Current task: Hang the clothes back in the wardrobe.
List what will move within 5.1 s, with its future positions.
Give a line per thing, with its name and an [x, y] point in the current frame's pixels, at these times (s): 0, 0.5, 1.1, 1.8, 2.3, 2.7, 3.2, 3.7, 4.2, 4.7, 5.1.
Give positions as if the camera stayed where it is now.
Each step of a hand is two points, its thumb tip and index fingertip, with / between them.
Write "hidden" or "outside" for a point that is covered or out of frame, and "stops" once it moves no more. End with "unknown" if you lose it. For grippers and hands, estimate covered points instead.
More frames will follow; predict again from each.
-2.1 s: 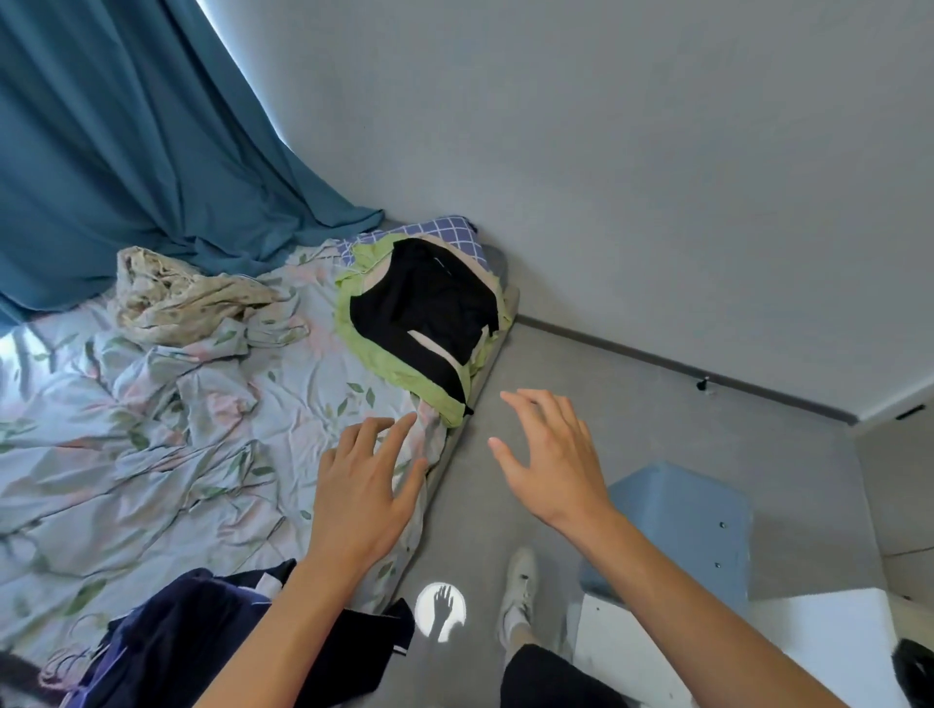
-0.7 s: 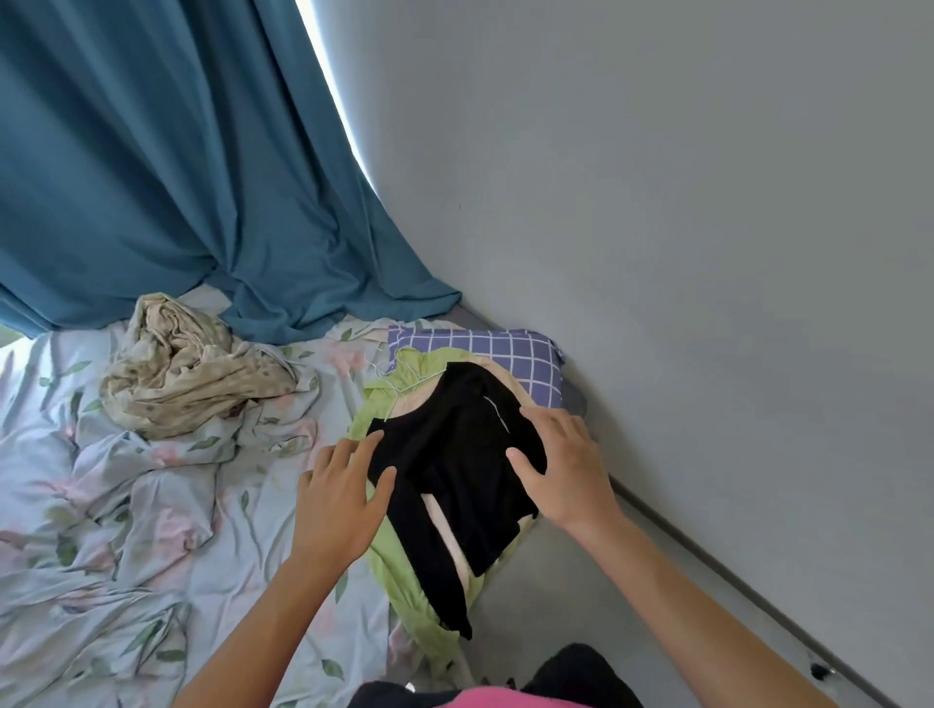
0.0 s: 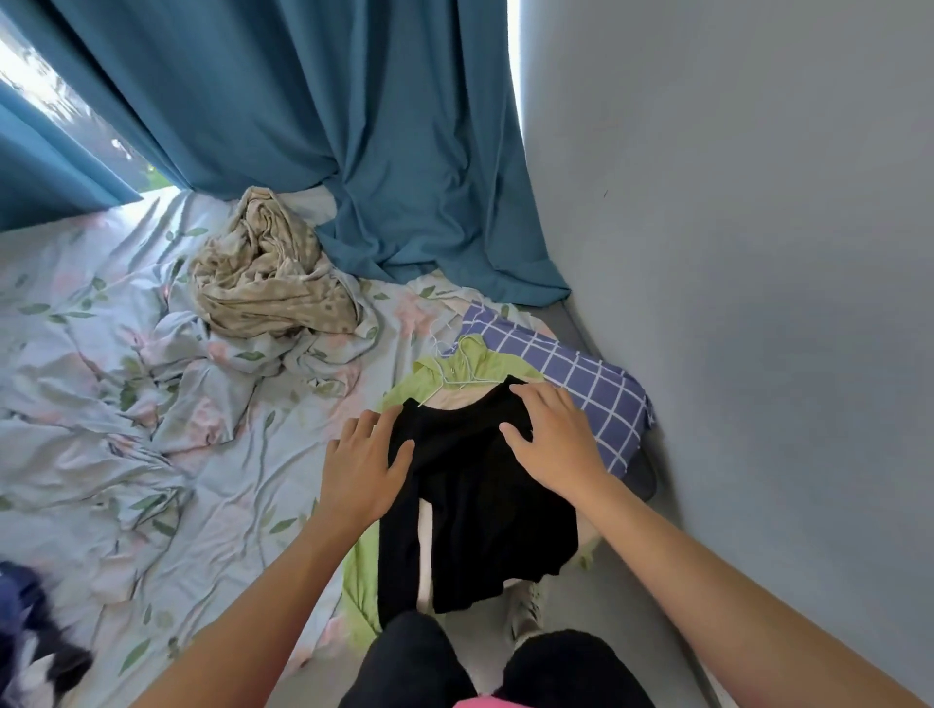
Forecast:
black long-sleeved top on hanger: [479, 496] [485, 489] [484, 495] [469, 504] [333, 531] outside outside outside outside outside outside
pale pink top on hanger: [425, 547] [425, 547] [426, 541] [428, 437] [304, 513] outside outside outside outside outside outside
left hand: [409, 440]/[396, 412] [449, 412]/[433, 394] [447, 401]/[437, 399] [385, 413]/[390, 431] [228, 555]/[240, 568] outside outside unknown
right hand: [503, 421]/[516, 386] [495, 391]/[499, 368] [484, 387]/[493, 388] [437, 411]/[458, 413] [293, 511]/[334, 483] outside outside unknown

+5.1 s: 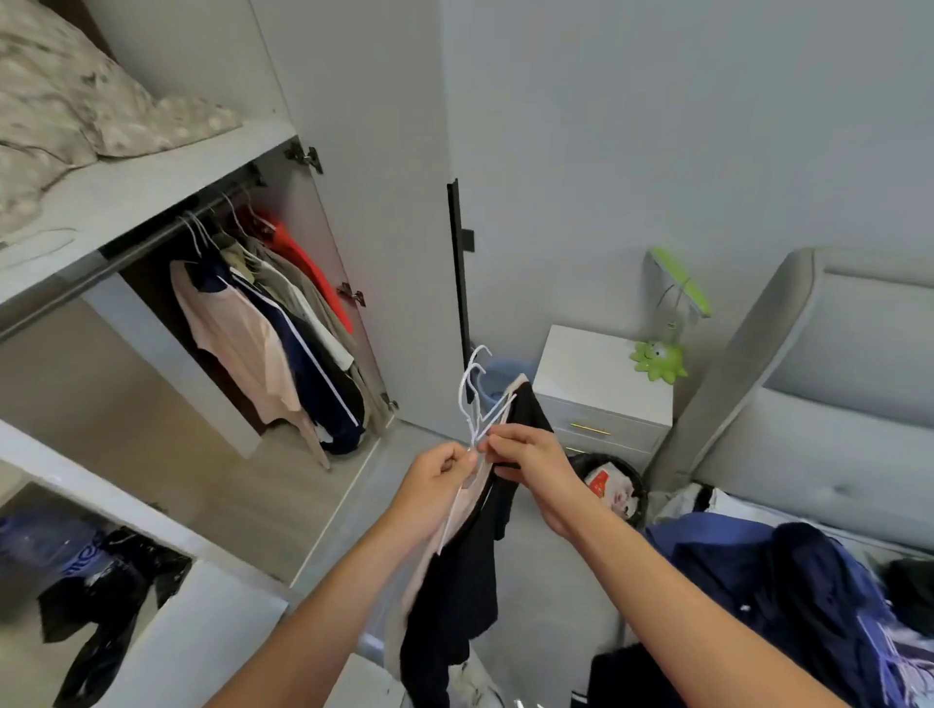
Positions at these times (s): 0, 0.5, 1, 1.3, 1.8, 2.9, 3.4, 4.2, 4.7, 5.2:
black long-sleeved top on hanger: [467, 562] [453, 445] [424, 368] [401, 351] [362, 372] [281, 357] [262, 341] [273, 350] [276, 342] [296, 322]
pale pink top on hanger: [452, 518] [434, 446] [385, 384] [363, 400] [328, 425] [252, 402] [243, 382] [236, 385] [254, 368] [274, 341]
left hand: [472, 457]/[474, 478] [420, 363]/[425, 376] [344, 342]/[353, 348] [319, 357]/[337, 355] [261, 373]/[285, 377] [190, 351]/[207, 355] [163, 314]/[182, 329] [169, 317]/[175, 322] [217, 330]/[164, 308] [253, 299]/[203, 272]
right hand: [490, 443]/[480, 439] [428, 348]/[416, 348] [386, 306]/[379, 307] [356, 295]/[365, 308] [304, 318]/[306, 336] [212, 304]/[221, 321] [181, 275]/[188, 294] [197, 288]/[192, 283] [237, 299]/[201, 286] [262, 273]/[232, 258]

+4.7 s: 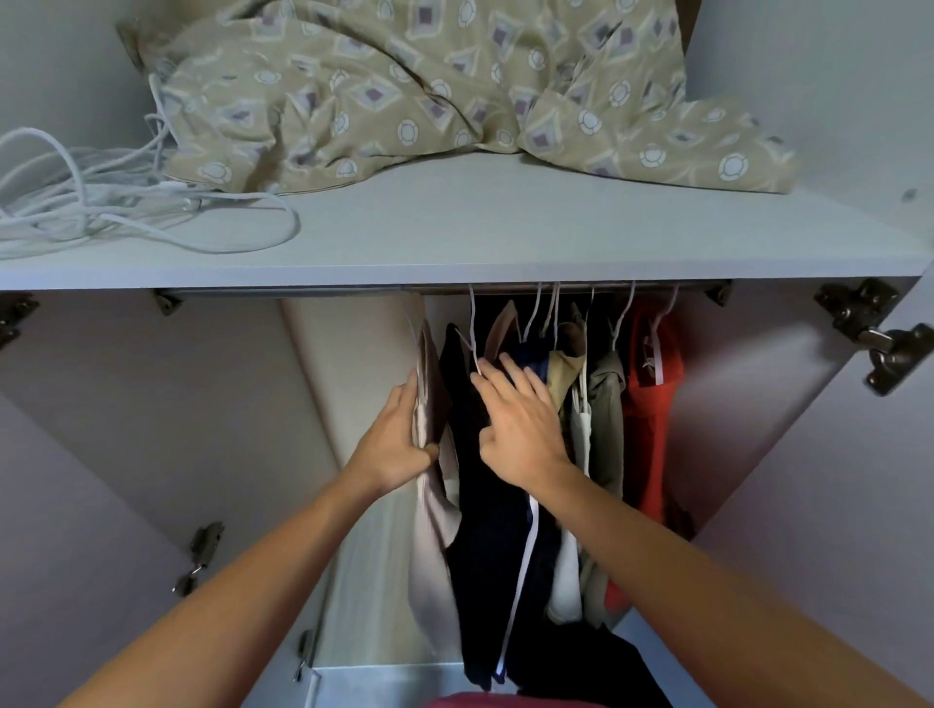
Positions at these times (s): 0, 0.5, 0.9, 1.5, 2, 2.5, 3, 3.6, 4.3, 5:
black long-sleeved top on hanger: [485, 526] [541, 526] [590, 535] [545, 533] [545, 533] hidden hidden hidden hidden hidden
pale pink top on hanger: [433, 518] [487, 517] [536, 516] [482, 461] [482, 461] hidden hidden hidden hidden hidden
left hand: [432, 448]/[414, 369] [512, 451]/[495, 364] [565, 439]/[533, 367] [264, 561]/[246, 484] outside unknown
right hand: [495, 431]/[478, 376] [568, 425]/[553, 372] [592, 427]/[572, 379] [361, 518]/[360, 461] outside unknown

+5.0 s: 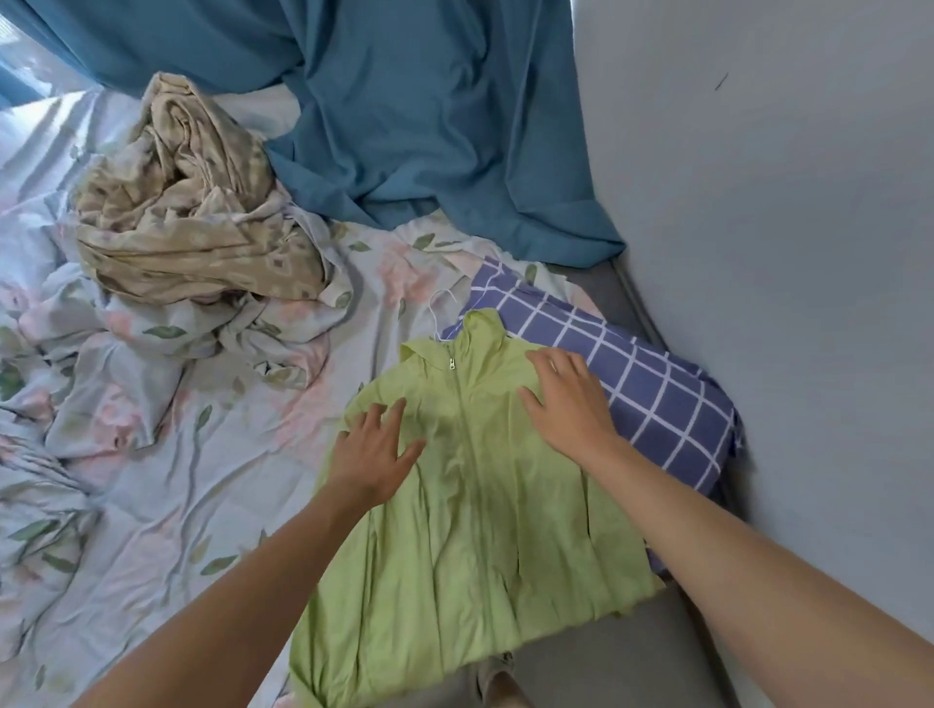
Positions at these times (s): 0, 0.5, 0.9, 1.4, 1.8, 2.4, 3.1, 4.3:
light green zip jacket on hanger: [474, 504] [476, 491] [464, 516] outside outside outside outside outside
left hand: [423, 432]/[399, 397] [439, 381]/[414, 367] [356, 401]/[345, 419] outside unknown
right hand: [521, 388]/[533, 356] [497, 367]/[519, 363] [483, 390]/[516, 407] outside unknown

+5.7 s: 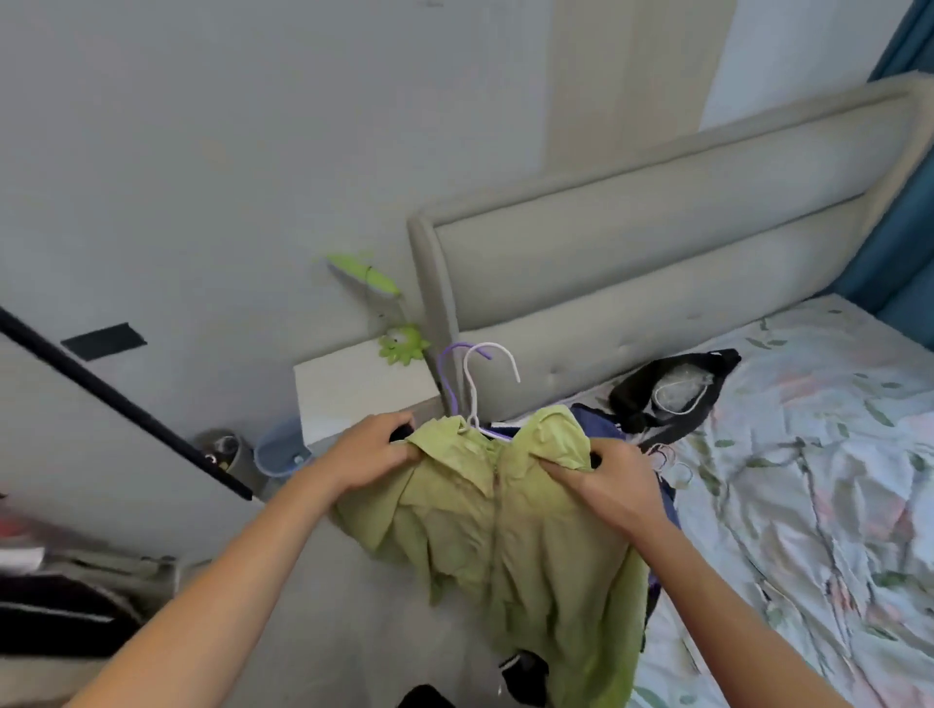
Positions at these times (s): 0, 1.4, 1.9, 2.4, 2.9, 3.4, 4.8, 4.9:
light green zip jacket on hanger: [504, 533] [56, 605] outside outside outside outside outside outside
navy white-striped jacket on purple hanger: [504, 432] outside outside outside outside outside outside outside
left hand: [419, 451]/[417, 446] outside outside outside outside outside outside outside
right hand: [543, 456]/[579, 480] outside outside outside outside outside outside outside

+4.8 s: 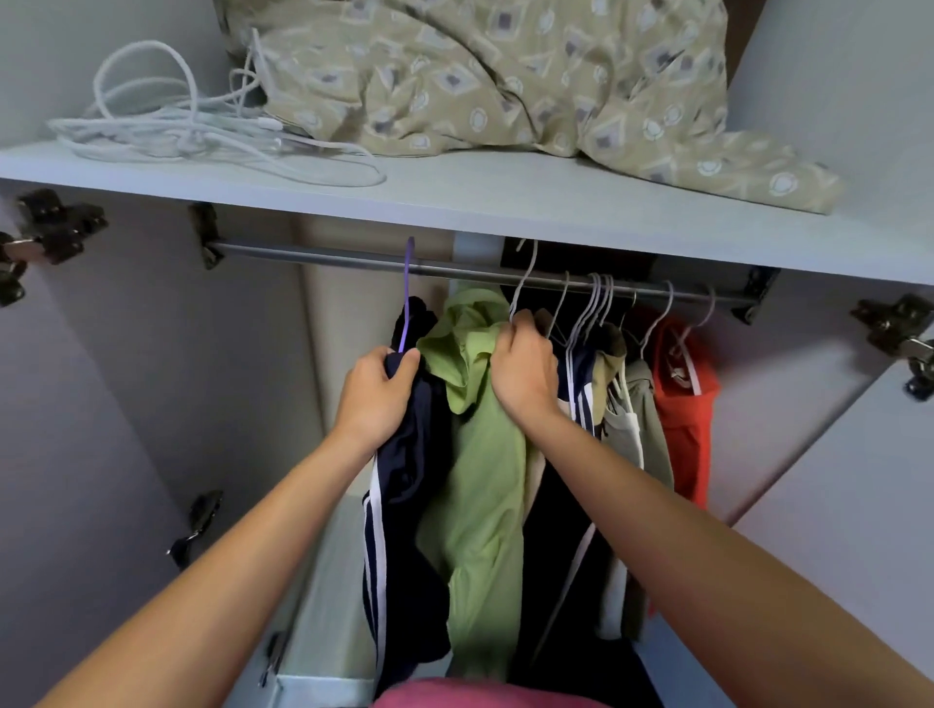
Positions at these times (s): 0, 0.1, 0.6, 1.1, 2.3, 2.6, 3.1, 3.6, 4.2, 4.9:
light green zip jacket on hanger: [482, 496] [486, 490] [513, 504] [521, 522] [463, 514] [463, 514] [463, 514] [463, 514] [463, 514] hidden
navy white-striped jacket on purple hanger: [409, 504] [415, 496] [434, 498] [441, 502] [333, 482] [275, 469] [212, 433] [231, 377] [231, 377] hidden
left hand: [414, 351]/[403, 380] [420, 347]/[410, 375] [442, 356]/[428, 383] [449, 357]/[435, 383] [296, 410]/[282, 402] [235, 458]/[237, 393] [196, 458]/[163, 423] [49, 613]/outside unknown
right hand: [514, 327]/[511, 331] [516, 327]/[516, 333] [530, 383]/[526, 347] [528, 414]/[538, 386] [304, 346]/[339, 306] [242, 349]/[277, 305] [237, 387]/[256, 346] [160, 510]/[156, 451] unknown

